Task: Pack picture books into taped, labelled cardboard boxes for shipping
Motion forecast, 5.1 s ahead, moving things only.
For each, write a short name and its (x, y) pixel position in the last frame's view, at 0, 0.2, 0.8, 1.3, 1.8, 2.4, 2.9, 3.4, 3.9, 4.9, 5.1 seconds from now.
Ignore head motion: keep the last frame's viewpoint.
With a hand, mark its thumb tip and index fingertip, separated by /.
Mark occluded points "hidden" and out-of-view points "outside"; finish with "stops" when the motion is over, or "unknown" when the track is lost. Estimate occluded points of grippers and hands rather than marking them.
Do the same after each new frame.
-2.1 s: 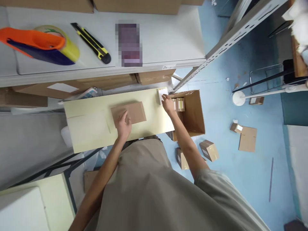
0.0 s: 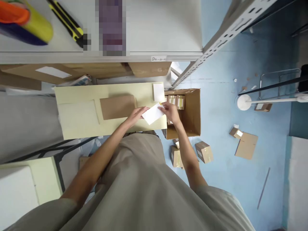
white shipping label: (153, 114) (145, 113) (108, 117) (77, 119) (50, 120) (57, 121) (69, 120) (74, 120) (91, 117) (115, 109) (117, 109)
left hand: (147, 107)/(150, 111) (128, 114)/(133, 114) (93, 123)/(101, 123) (66, 125)/(76, 125) (53, 127)/(63, 128) (46, 113)/(48, 115) (31, 98)/(28, 101) (77, 130)/(74, 127) (81, 123)/(81, 124) (108, 111)/(107, 113) (108, 111)/(108, 112)
right hand: (157, 109)/(158, 108) (150, 106)/(153, 104) (111, 110)/(120, 107) (75, 110)/(89, 107) (42, 130)/(56, 129) (67, 126)/(74, 128) (71, 124)/(81, 126) (72, 121)/(81, 125) (99, 118)/(106, 119) (124, 108)/(127, 111) (125, 107)/(128, 110)

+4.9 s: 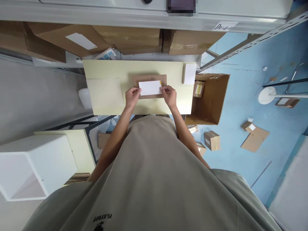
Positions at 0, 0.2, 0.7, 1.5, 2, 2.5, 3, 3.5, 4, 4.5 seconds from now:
left hand: (141, 89)/(140, 91) (140, 89)/(139, 91) (140, 89)/(139, 90) (140, 89)/(140, 90) (140, 89)/(140, 90) (140, 89)/(140, 90) (141, 89)/(141, 90) (141, 89)/(141, 90) (141, 89)/(140, 91) (142, 97)/(137, 92)
right hand: (160, 87)/(161, 91) (159, 86)/(160, 90) (159, 87)/(160, 90) (161, 88)/(161, 90) (155, 88)/(155, 80) (154, 93)/(151, 83) (156, 101)/(152, 93) (151, 94)/(147, 85) (147, 93)/(143, 83) (156, 101)/(154, 93)

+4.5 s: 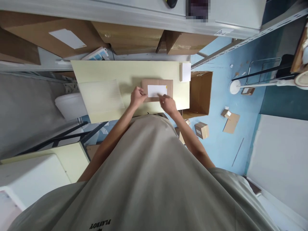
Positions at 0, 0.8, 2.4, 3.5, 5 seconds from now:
small brown cardboard box: (157, 90) (163, 100) (204, 99) hidden hidden
white shipping label: (157, 90) (164, 100) (205, 99) hidden hidden
left hand: (147, 96)/(143, 92) (149, 101)/(148, 98) (199, 104)/(200, 100) (132, 132)/(140, 128) (26, 204)/(23, 198)
right hand: (164, 99)/(160, 92) (176, 106)/(177, 103) (203, 111)/(199, 111) (146, 119)/(144, 115) outside/(10, 197)

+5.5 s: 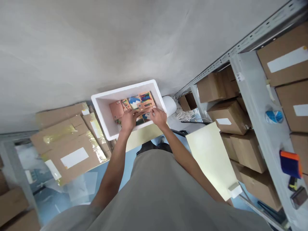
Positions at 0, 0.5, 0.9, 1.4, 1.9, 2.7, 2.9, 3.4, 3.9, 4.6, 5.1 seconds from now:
pink picture book: (143, 112) (179, 134) (220, 159) (237, 172) (239, 169) (237, 173) (242, 176) (235, 177) (242, 180) (245, 185) (250, 181)
left hand: (138, 113)/(138, 114) (180, 134)/(176, 132) (225, 163)/(217, 160) (242, 178)/(234, 169) (241, 176)/(236, 171) (240, 179)/(232, 171) (243, 185)/(239, 180) (241, 183)/(233, 176) (245, 192)/(242, 183) (245, 182)/(252, 178) (254, 184)/(249, 178)
right hand: (151, 111)/(151, 112) (192, 135)/(188, 132) (234, 168)/(229, 165) (251, 183)/(240, 177) (250, 183)/(243, 174) (254, 190)/(243, 181) (251, 190)/(245, 180) (248, 190)/(240, 181) (252, 192)/(242, 184) (262, 199)/(254, 195) (264, 196)/(258, 185)

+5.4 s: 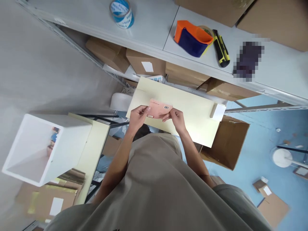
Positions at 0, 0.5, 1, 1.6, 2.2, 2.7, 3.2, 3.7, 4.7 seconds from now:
pink picture book: (159, 110) (143, 97) (144, 87) stops
translucent white foam wrapping sheet: (139, 106) (139, 106) (139, 106) (134, 104) (124, 92) (170, 111) (163, 114) (159, 112) (166, 115)
left hand: (150, 108)/(150, 110) (137, 100)/(138, 97) (135, 92)/(138, 89) (127, 103)/(128, 104) (109, 93)/(109, 95) (167, 113)/(168, 113) (141, 110)/(135, 106) (132, 103)/(131, 103) (142, 106)/(141, 106)
right hand: (170, 106)/(165, 114) (143, 99)/(149, 93) (145, 90)/(147, 91) (142, 108)/(142, 110) (142, 98)/(145, 104) (203, 117)/(202, 122) (195, 121)/(194, 124) (192, 119)/(190, 122) (208, 127)/(206, 129)

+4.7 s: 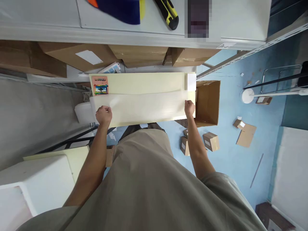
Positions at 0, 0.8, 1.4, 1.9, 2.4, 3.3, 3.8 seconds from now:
pink picture book: (100, 86) (100, 86) (100, 85) (139, 96) (172, 104) (170, 103) (169, 102)
translucent white foam wrapping sheet: (142, 107) (142, 108) (142, 108) (142, 108) (142, 108) (139, 109) (135, 109)
left hand: (110, 109)/(110, 109) (119, 114)/(114, 107) (101, 92)/(95, 90) (134, 98)/(132, 102) (169, 107)/(168, 108) (166, 107)/(166, 107) (168, 103)/(164, 107)
right hand: (186, 101)/(185, 103) (149, 115)/(151, 108) (145, 118)/(149, 110) (150, 101)/(148, 102) (177, 104)/(176, 103) (176, 105)/(174, 106) (170, 108)/(167, 107)

